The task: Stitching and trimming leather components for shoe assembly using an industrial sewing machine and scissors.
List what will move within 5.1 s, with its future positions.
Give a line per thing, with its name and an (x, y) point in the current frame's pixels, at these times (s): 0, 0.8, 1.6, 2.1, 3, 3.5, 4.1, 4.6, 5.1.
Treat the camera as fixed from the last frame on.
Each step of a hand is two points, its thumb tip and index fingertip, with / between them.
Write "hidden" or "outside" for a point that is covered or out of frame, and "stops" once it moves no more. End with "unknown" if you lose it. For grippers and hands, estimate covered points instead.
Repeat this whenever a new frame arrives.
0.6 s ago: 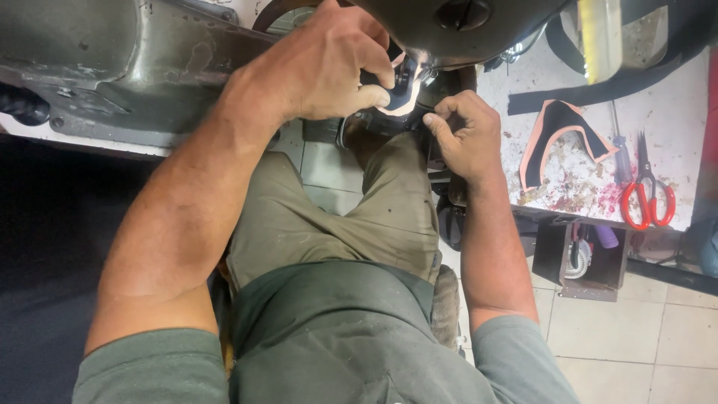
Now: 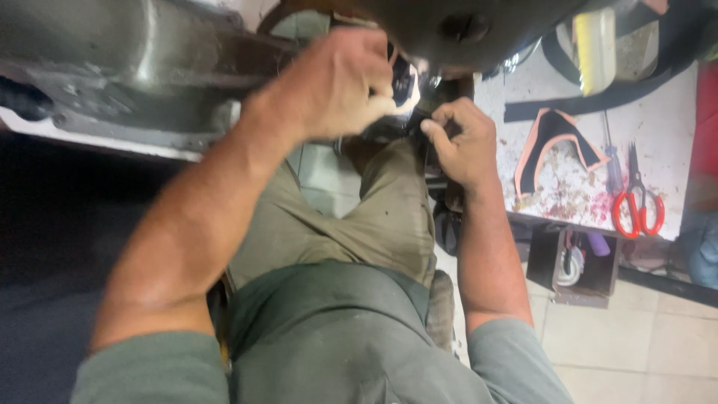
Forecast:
black curved leather piece with pink edges: (403, 85) (393, 82) (393, 81) (392, 78) (388, 75) (382, 84) (382, 87) (379, 91) (381, 93)
left hand: (392, 98)/(367, 103) (381, 106)/(361, 132) (385, 98)/(361, 128) (391, 100)/(365, 125) (391, 107)/(388, 116) (385, 132)/(396, 114) (390, 134)/(395, 111) (404, 155)/(406, 122) (399, 171)/(405, 147)

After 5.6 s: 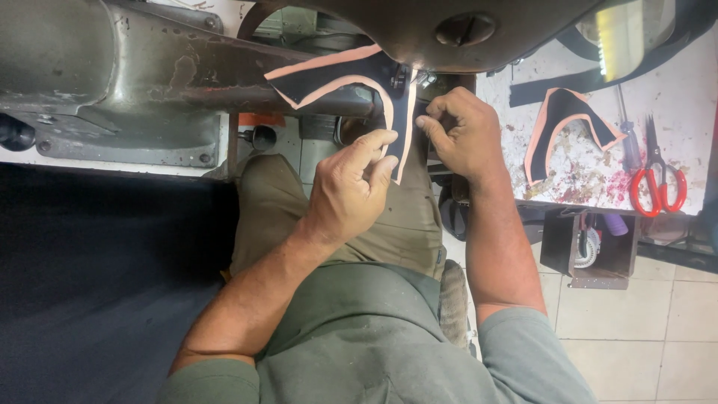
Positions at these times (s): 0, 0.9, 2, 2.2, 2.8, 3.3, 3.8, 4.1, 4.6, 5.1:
black curved leather piece with pink edges: (375, 71) (393, 64) (398, 69) (399, 71) (398, 75) (398, 74) (400, 76) (403, 75) stops
left hand: (393, 157)/(394, 137) (383, 139)/(387, 124) (382, 123)/(386, 107) (384, 122)/(390, 106) (383, 102)/(391, 103) (391, 108)/(383, 68) (399, 101)/(381, 48) (395, 97)/(381, 47) (383, 99)/(390, 60) (397, 120)/(395, 36)
right hand: (422, 114)/(431, 119) (420, 115)/(431, 119) (419, 115)/(430, 119) (419, 115)/(430, 119) (420, 119)/(429, 121) (419, 118)/(430, 122) (419, 118)/(430, 122) (420, 118)/(430, 122) (418, 119)/(429, 123) (444, 116)/(451, 119)

